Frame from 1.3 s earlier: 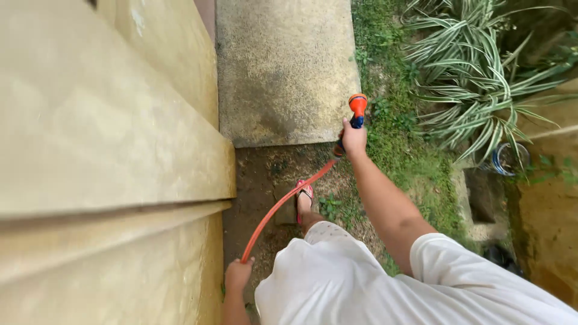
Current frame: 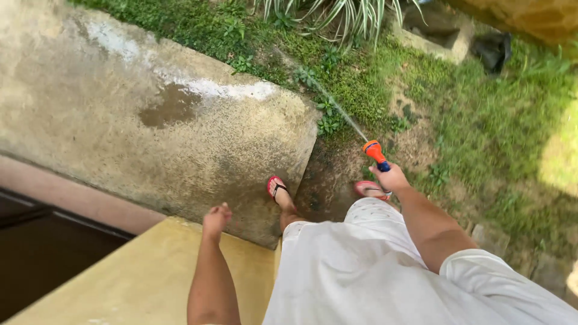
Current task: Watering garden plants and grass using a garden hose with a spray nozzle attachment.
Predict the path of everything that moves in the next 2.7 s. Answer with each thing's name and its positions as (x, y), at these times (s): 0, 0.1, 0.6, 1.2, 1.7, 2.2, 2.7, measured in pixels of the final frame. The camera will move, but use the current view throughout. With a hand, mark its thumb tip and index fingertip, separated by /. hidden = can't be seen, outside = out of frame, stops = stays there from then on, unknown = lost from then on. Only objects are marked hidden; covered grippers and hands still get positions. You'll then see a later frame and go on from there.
orange and blue spray nozzle: (377, 155) (372, 160) (416, 225) (414, 245) (514, 281) (563, 270) outside
orange garden hose: (534, 315) (553, 322) (524, 290) (513, 282) outside outside outside
left hand: (225, 203)/(227, 210) (212, 194)/(215, 198) (234, 220)/(230, 225) (305, 183)/(297, 186) (372, 168)/(362, 168) (370, 165)/(361, 165) (520, 194)/(508, 188)
right hand: (370, 168)/(375, 172) (367, 173)/(373, 174) (413, 243)/(421, 254) (405, 251)/(408, 257) (497, 276)/(490, 282) (542, 268)/(536, 274) outside

